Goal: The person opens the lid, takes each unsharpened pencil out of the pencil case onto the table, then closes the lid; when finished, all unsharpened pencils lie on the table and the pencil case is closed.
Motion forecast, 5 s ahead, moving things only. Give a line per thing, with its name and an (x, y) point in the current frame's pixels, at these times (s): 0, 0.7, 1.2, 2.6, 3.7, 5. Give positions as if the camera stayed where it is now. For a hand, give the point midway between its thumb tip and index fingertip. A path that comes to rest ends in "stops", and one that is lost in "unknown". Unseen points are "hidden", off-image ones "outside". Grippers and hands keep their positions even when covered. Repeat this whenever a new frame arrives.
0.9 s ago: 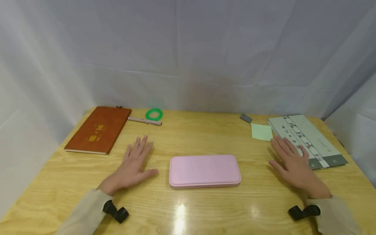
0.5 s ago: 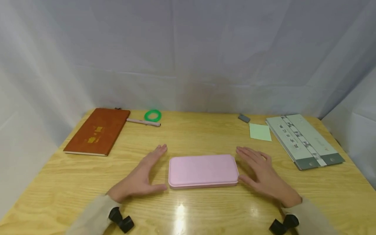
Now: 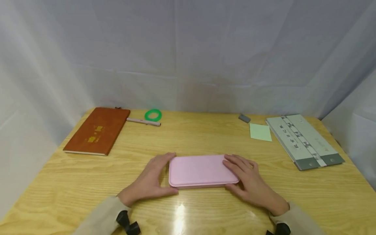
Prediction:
red striped pencil: hidden hidden hidden (207, 164) (271, 171) (268, 170)
right hand: (218, 172) (207, 170) (207, 162) (205, 143) (264, 171) (226, 160)

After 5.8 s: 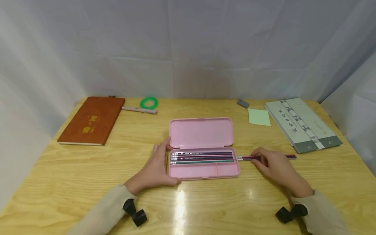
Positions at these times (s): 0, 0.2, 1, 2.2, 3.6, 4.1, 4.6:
dark striped pencil: hidden hidden (202, 157) (269, 163) (267, 158) stops
red striped pencil: hidden hidden hidden (202, 157) (201, 156) (249, 146) (273, 168)
right hand: (246, 157) (236, 155) (211, 152) (258, 156) (210, 154) (252, 153) (280, 167)

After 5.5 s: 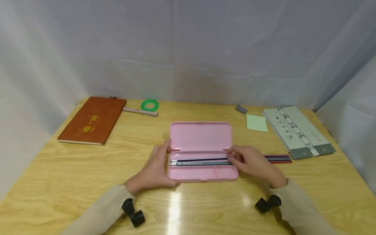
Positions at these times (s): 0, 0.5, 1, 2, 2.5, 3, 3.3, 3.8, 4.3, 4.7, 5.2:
dark blue striped pencil: (201, 160) (201, 158) (232, 156) (265, 166) stops
red striped pencil: hidden hidden hidden hidden hidden (203, 161) (210, 153) (269, 170) (268, 170) (266, 167) (266, 167)
right hand: (222, 156) (204, 157) (237, 157) (250, 159) (215, 159) (213, 160) (222, 155) (274, 172) (273, 171) (244, 162) (211, 160)

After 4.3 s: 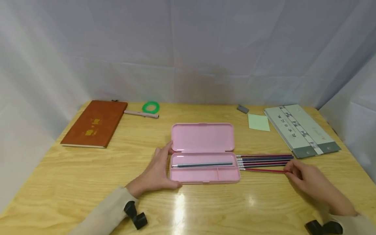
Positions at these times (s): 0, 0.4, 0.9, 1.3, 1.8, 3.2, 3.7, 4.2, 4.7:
green striped pencil: (203, 165) (203, 165) (202, 163) (214, 159) (272, 172) (269, 169) stops
dark striped pencil: hidden hidden hidden hidden (203, 167) (202, 167) (208, 165) (273, 176) (275, 174)
right hand: (276, 171) (246, 162) (212, 160) (226, 159) (279, 173) (209, 166) (214, 164) (272, 176) (268, 174)

